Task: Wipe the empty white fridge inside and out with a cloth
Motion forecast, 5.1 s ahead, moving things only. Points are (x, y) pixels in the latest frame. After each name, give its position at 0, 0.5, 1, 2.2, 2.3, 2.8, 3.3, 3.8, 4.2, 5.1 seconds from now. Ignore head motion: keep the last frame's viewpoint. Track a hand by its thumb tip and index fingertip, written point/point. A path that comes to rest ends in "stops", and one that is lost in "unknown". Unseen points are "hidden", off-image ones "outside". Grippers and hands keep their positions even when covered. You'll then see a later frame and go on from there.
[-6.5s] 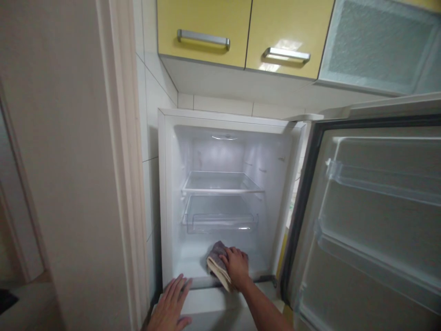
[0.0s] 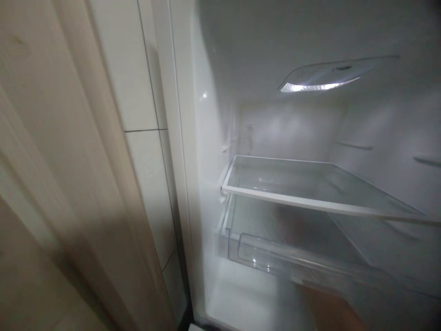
grey and beige cleaning cloth: hidden hidden (230, 267) (237, 271) (239, 276) (299, 284) (234, 258) (265, 317) (300, 320) (294, 309)

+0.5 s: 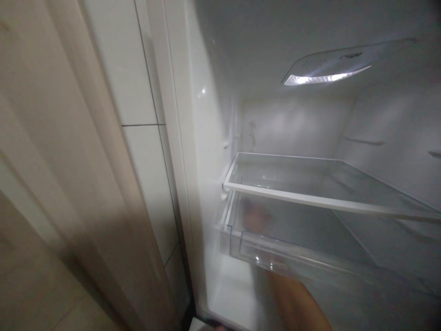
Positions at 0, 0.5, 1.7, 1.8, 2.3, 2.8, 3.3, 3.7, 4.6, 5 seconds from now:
grey and beige cleaning cloth: hidden (233, 264) (240, 269) (242, 274) (304, 284) (237, 256) (267, 315) (305, 320) (299, 309) (292, 276)

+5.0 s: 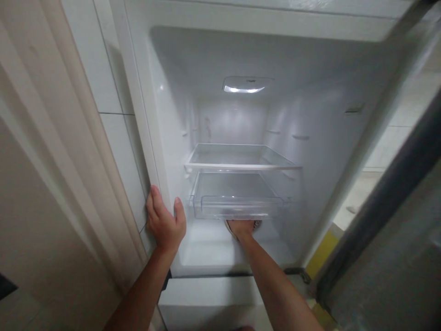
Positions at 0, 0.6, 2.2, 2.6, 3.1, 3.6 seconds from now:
grey and beige cleaning cloth: (241, 226) (204, 224) (206, 228) (218, 240) (255, 230) (224, 226)
right hand: (228, 213)/(232, 210) (195, 219)/(202, 212) (196, 225)/(200, 216) (210, 243)/(216, 232) (244, 220)/(251, 219) (210, 216)/(215, 215)

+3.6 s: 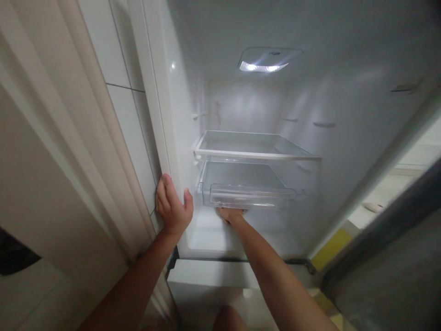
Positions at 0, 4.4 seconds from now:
right hand: (217, 204)/(221, 204) (216, 215)/(217, 210)

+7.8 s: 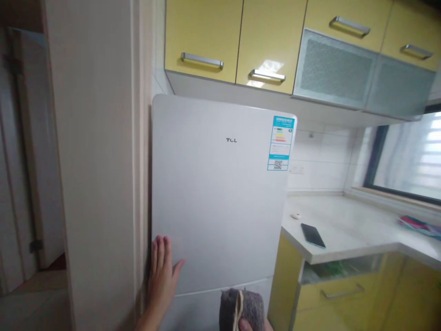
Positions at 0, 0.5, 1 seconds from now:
white upper fridge door: (219, 195) (220, 177) (220, 177)
left hand: (182, 257)/(167, 241) (198, 309)/(206, 305) (196, 305)/(193, 301)

